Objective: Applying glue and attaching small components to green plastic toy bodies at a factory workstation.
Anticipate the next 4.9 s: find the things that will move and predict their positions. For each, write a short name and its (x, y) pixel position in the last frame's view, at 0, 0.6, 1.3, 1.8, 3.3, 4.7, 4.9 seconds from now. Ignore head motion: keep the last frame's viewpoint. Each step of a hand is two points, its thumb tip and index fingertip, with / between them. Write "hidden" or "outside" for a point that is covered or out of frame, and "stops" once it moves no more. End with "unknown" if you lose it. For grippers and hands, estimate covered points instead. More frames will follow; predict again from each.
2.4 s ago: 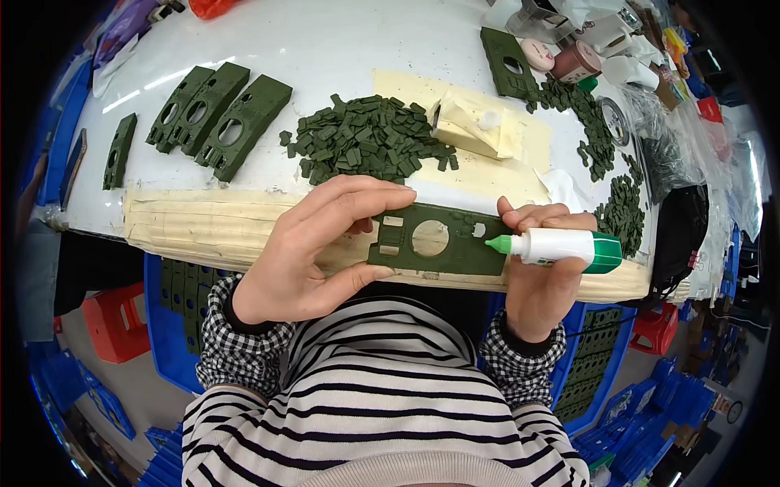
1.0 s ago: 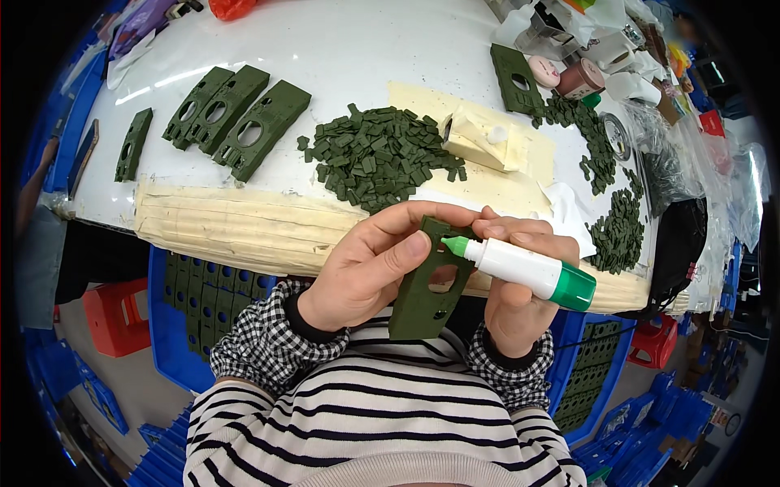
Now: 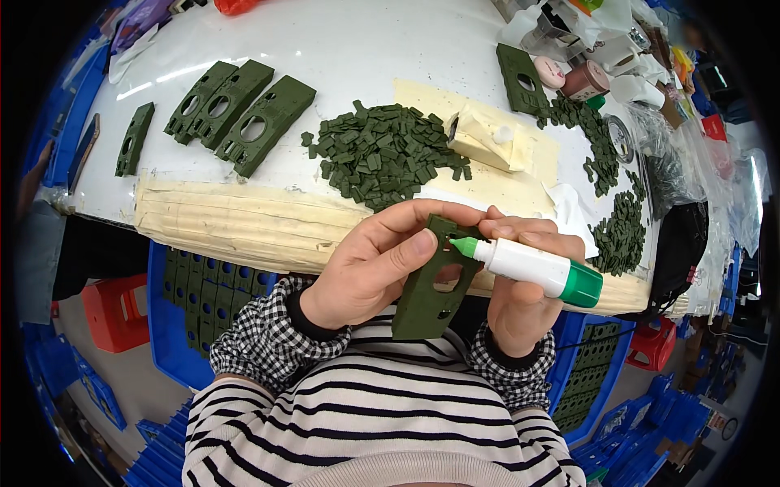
green plastic toy tank body: (436, 279) (435, 279) (436, 277) (432, 277) (431, 277) (420, 276) (411, 267)
white and green glue bottle: (531, 268) (526, 272) (554, 264) (551, 264) (552, 264) (575, 264) (534, 246)
left hand: (428, 228)/(469, 213) (428, 223)/(468, 212) (418, 212)/(467, 214) (413, 207)/(462, 214) (415, 208)/(463, 213) (383, 198)/(441, 191) (362, 205)/(419, 178)
right hand: (520, 313)/(530, 234) (510, 318)/(524, 235) (569, 292)/(546, 231) (561, 290)/(547, 231) (564, 286)/(546, 229) (550, 271)/(566, 231) (520, 256)/(537, 221)

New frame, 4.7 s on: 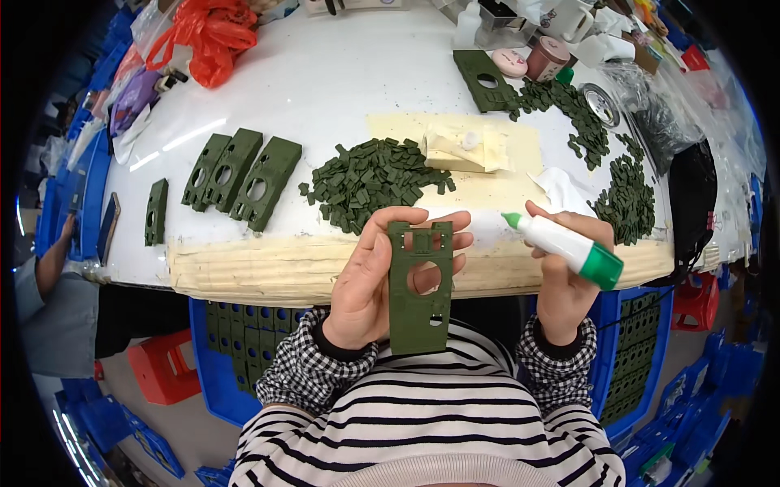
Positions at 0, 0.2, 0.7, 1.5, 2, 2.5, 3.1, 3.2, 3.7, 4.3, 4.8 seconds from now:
green plastic toy tank body: (420, 287) (412, 281) (372, 313) (377, 293) (454, 242) (462, 230) (406, 211) (401, 218) (416, 223) (447, 235) (443, 237)
white and green glue bottle: (564, 245) (529, 237) (514, 241) stops
small green plastic hatch piece: hidden hidden hidden hidden hidden (611, 169) (520, 197) (514, 199) (499, 208) (492, 207) (484, 211)
left hand: (373, 226)/(424, 208) (357, 236)/(402, 201) (302, 300)/(369, 221) (310, 330)/(332, 244) (418, 292)/(383, 184) (441, 275)/(412, 180) (381, 246)/(385, 167) (374, 258)/(377, 176) (410, 272)/(389, 180) (450, 294)/(424, 199) (446, 298)/(424, 204)
right hand: (543, 257)/(556, 215) (524, 249)/(527, 212) (544, 246)/(546, 219) (580, 144)/(583, 140) (581, 149)/(584, 147) (618, 176)/(611, 168) (525, 211)/(519, 188) (520, 212)/(513, 189) (505, 217)/(500, 197) (497, 220)/(497, 212) (490, 220)/(489, 216)

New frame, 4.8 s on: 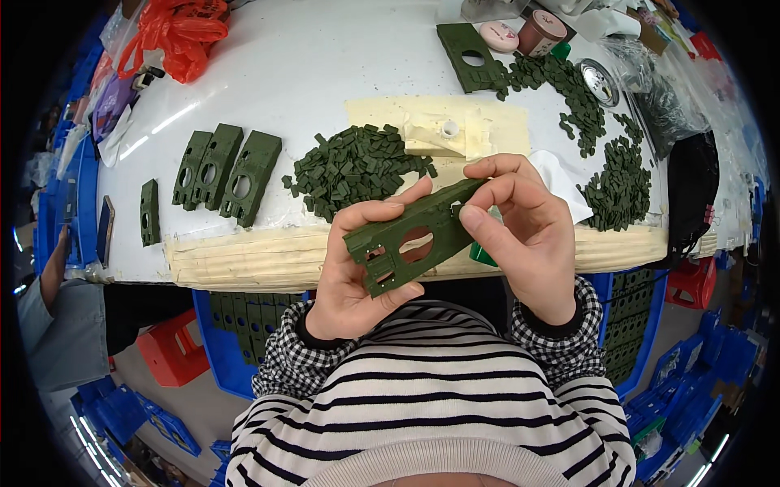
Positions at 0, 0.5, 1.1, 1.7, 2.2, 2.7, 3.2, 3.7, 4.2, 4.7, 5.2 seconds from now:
green plastic toy tank body: (417, 236) (413, 238) (393, 246) (270, 217) (273, 222) (338, 196) (334, 183) (312, 169) (308, 166) (349, 218) (433, 257)
small green rectangular plastic piece: hidden hidden hidden hidden hidden (382, 236) (376, 217) (414, 243) (454, 245) (506, 249) (430, 255)
left hand: (421, 293)/(398, 203) (418, 296)/(396, 212) (393, 301)/(364, 216) (235, 265)/(225, 192) (232, 266)/(229, 192) (374, 239)/(294, 179) (368, 215)/(302, 167) (351, 194)/(284, 152) (349, 190)/(282, 151) (346, 256)/(312, 151) (425, 288)/(432, 203)
right hand: (465, 218)/(465, 212) (460, 218)/(464, 215) (463, 225)/(479, 221) (379, 229)/(380, 218) (399, 229)/(395, 218) (392, 243)/(393, 227) (406, 239)/(390, 220) (414, 246)/(426, 243) (443, 234)/(440, 222) (502, 259)/(513, 247) (442, 265)/(447, 255)

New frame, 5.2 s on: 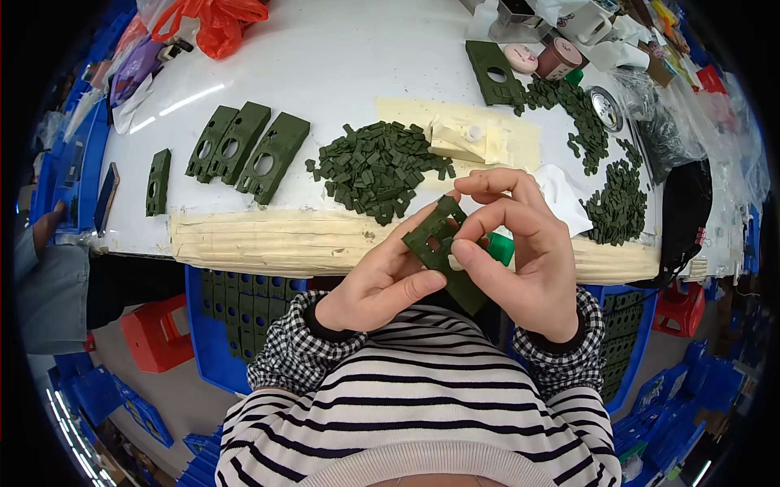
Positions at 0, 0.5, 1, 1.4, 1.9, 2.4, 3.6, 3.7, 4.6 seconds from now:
green plastic toy tank body: (448, 250) (445, 246) (444, 244) (443, 244) (453, 256) (433, 284) (392, 250) (391, 249) (398, 209)
small green rectangular plastic piece: (451, 243) (437, 239) (437, 236) (435, 236) hidden hidden hidden hidden hidden
left hand: (439, 278)/(450, 200) (442, 275)/(454, 196) (444, 272)/(451, 194) (445, 271)/(451, 192) (434, 271)/(453, 207) (407, 251)/(463, 264) (400, 293)/(404, 199) (397, 293)/(402, 200) (407, 237)/(405, 165)
right hand: (461, 253)/(467, 244) (452, 251)/(457, 246) (451, 247)/(456, 241) (449, 247)/(460, 242) (471, 234)/(478, 220) (472, 286)/(470, 195) (597, 192)/(604, 195) (596, 190)/(602, 193) (492, 259)/(498, 247)

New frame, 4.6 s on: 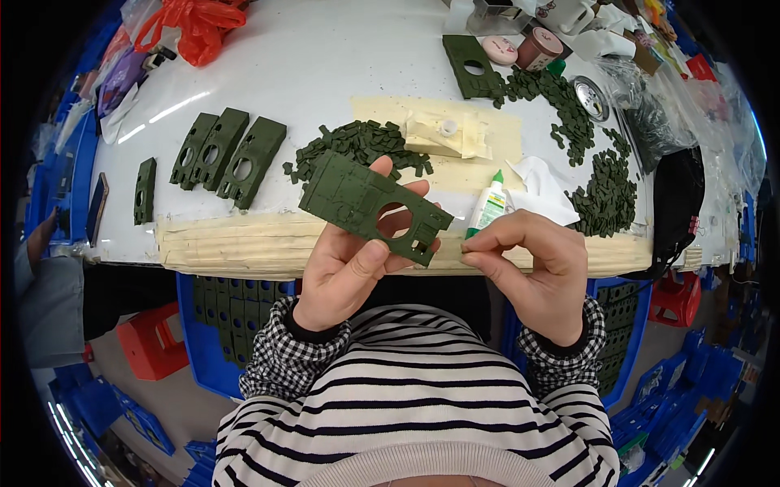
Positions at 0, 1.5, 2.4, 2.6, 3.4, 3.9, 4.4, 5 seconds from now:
green plastic toy tank body: (373, 208) (374, 204) (373, 205) (370, 205) (374, 207) (371, 208) (429, 255) (424, 218)
small green plastic cover piece: (464, 248) (422, 239) (423, 238) hidden hidden hidden hidden hidden
left hand: (381, 236)/(380, 163) (391, 237)/(379, 163) (390, 237)/(378, 165) (383, 233)/(377, 163) (385, 240)/(381, 164) (391, 243)/(376, 163) (391, 255)/(455, 241) (413, 272)/(386, 206)
right hand: (471, 256)/(476, 243) (436, 243)/(444, 236) (434, 243)/(443, 233) (446, 251)/(445, 236) (432, 272)/(433, 244) (432, 265)/(433, 243) (501, 219)/(474, 180) (475, 204)/(475, 169)

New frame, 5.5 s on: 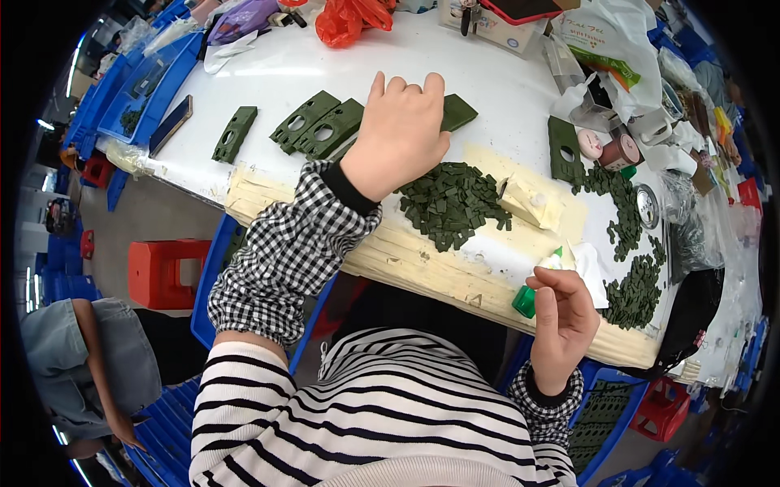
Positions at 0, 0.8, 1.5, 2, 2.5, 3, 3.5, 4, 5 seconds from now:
green plastic toy tank body: (363, 157) (363, 157) (402, 212) (466, 257) (484, 259) (489, 266) (497, 275) stops
small green plastic hatch piece: hidden hidden hidden hidden (558, 263) (549, 273) (538, 269) (527, 268) (524, 272)
left hand: (435, 129)/(433, 93) (360, 185)/(340, 144) (385, 252)/(376, 185) (445, 293)/(445, 227) (468, 284)/(469, 231) (467, 290)/(476, 241) (478, 298)/(487, 252) (477, 297)/(488, 255) (479, 304)/(487, 265)
right hand: (537, 288)/(539, 275) (560, 292)/(559, 283) (617, 245)/(621, 243) (629, 231)/(632, 232) (561, 281)/(566, 262) (548, 280)/(551, 265) (539, 280)/(542, 273) (532, 278)/(534, 273) (528, 277)/(538, 279)

